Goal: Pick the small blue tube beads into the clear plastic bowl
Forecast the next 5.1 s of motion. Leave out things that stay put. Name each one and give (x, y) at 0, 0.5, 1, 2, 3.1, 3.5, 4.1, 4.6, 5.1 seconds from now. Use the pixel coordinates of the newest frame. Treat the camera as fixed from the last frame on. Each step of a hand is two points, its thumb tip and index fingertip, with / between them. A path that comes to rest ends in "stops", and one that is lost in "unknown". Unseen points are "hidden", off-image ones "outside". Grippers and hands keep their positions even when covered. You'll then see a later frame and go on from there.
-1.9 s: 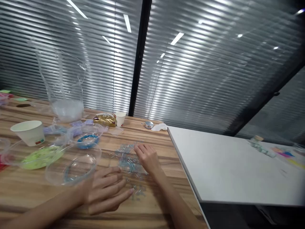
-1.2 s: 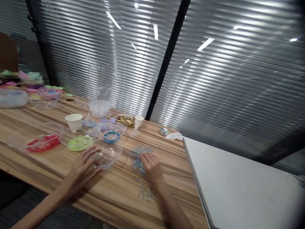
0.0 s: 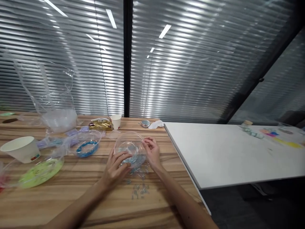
clear plastic bowl with light blue tube beads: (130, 150) (130, 145) (130, 143) (138, 139) (135, 142) (134, 143) stops
left hand: (129, 164)/(130, 167) (128, 158)/(127, 160) (125, 158)/(126, 159) (123, 175)/(124, 168) (123, 172)/(122, 174) (125, 180)/(125, 179) (131, 183)/(130, 183) (131, 180)/(129, 184) (131, 178)/(130, 184)
right hand: (143, 141)/(141, 142) (142, 143)/(140, 144) (141, 144)/(140, 142) (151, 142)/(147, 139) (148, 144)/(144, 141) stops

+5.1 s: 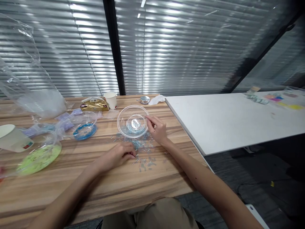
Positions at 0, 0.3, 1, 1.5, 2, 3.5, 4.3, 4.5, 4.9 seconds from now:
clear plastic bowl with light blue tube beads: (133, 122) (133, 123) (132, 123) (128, 126) (125, 127) (122, 128) (121, 129) (121, 129) (122, 126)
left hand: (135, 155)/(135, 159) (133, 153)/(134, 159) (131, 149)/(133, 155) (128, 143)/(130, 146) (127, 142)/(130, 145) (127, 144)/(131, 147) stops
right hand: (149, 120)/(143, 118) (149, 120)/(143, 118) (148, 121)/(142, 119) (144, 125)/(138, 122) (142, 127)/(135, 124) (138, 131)/(133, 127) stops

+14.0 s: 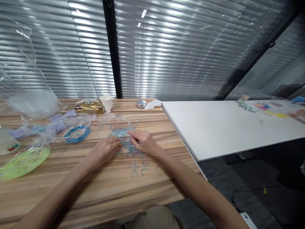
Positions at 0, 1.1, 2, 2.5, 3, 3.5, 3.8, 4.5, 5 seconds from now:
clear plastic bowl with light blue tube beads: (116, 128) (118, 128) (129, 122) (128, 122) (127, 123) (126, 124) stops
left hand: (119, 147)/(121, 151) (112, 136)/(116, 138) (109, 136)/(111, 139) (112, 152)/(119, 152) (118, 159)/(121, 153) (117, 152)/(120, 154) (117, 148)/(120, 151) (124, 152)/(128, 152) (125, 151)/(126, 154)
right hand: (132, 137)/(126, 134) (135, 135)/(128, 131) (144, 127)/(138, 124) (143, 127)/(137, 124) (142, 127)/(136, 125) (142, 128)/(135, 125) (141, 128)/(135, 125) (141, 128)/(134, 124) (139, 129)/(131, 125)

